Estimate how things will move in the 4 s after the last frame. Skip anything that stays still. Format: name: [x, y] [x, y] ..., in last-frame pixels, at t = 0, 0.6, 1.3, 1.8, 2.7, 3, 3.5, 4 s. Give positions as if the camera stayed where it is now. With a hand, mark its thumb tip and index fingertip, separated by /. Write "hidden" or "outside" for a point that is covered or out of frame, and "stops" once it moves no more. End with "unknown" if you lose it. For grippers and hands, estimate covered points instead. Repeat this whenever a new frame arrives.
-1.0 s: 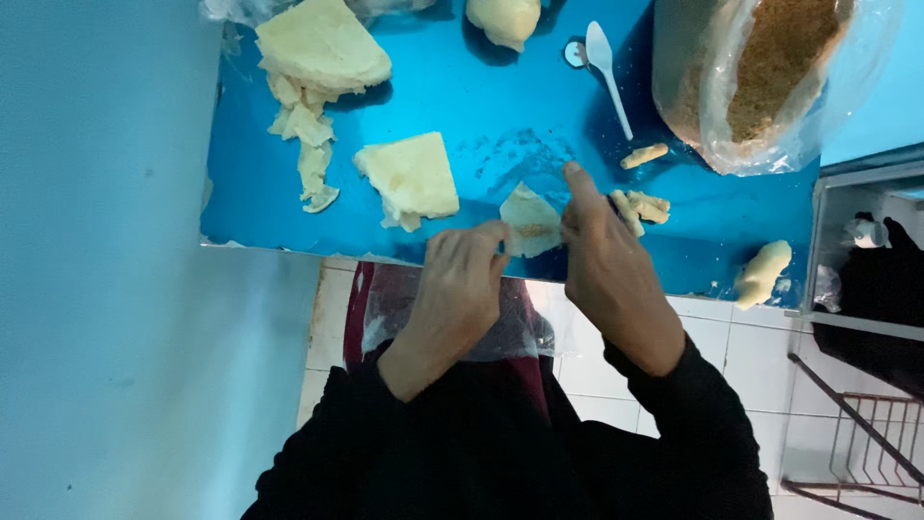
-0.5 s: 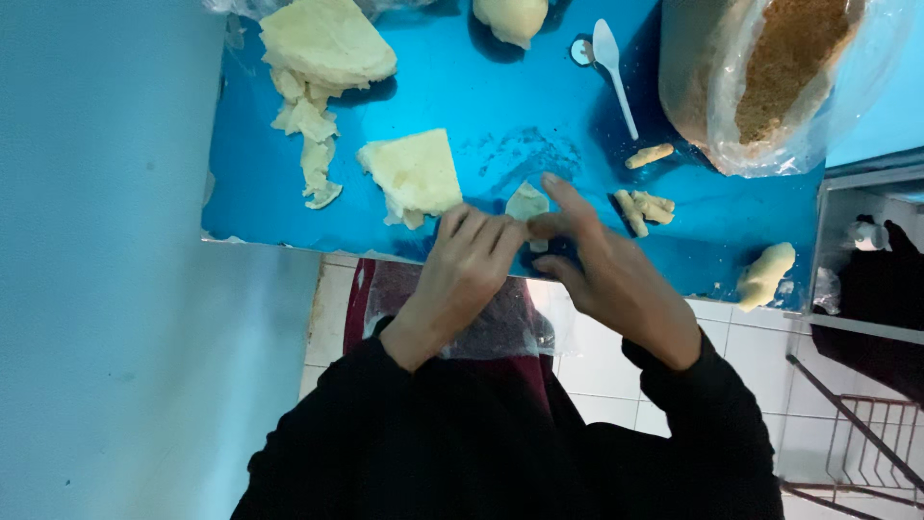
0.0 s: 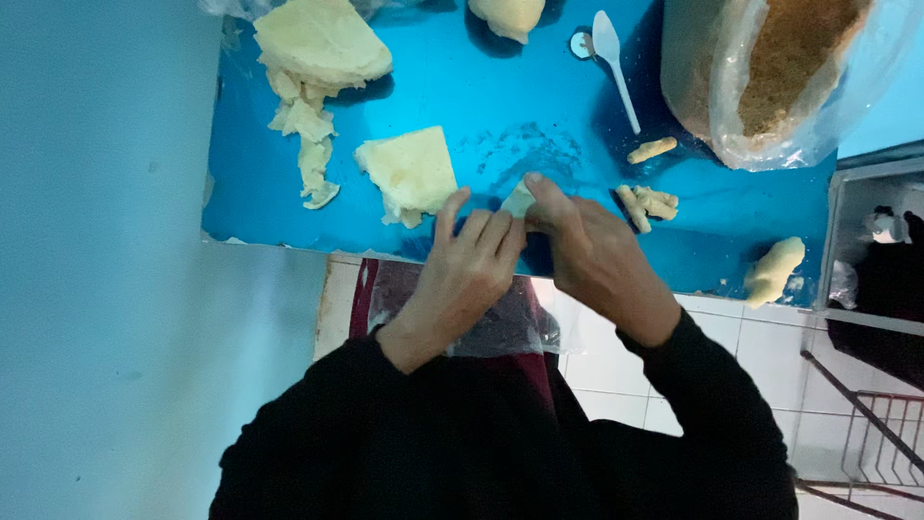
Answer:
filled pastry wrapper roll: [521, 208] [525, 203] [518, 172] [560, 172] [656, 172] stops
thin triangular pastry wrapper: [410, 170] [410, 170] [410, 170] [410, 170] [402, 161] [430, 178] [518, 202] [538, 217]
left hand: [506, 241]/[514, 224] [498, 231]/[504, 215] [528, 202]/[515, 128] [551, 302]/[566, 280] [433, 260]/[403, 253] [397, 194]/[401, 175] [462, 216]/[467, 192] [516, 263]/[515, 238]
right hand: [547, 229]/[535, 178] [539, 227]/[533, 172] [536, 211]/[531, 149] [653, 191]/[661, 131] [419, 188]/[418, 162] [443, 151]/[464, 92] [545, 212]/[550, 181] [745, 340]/[749, 286]

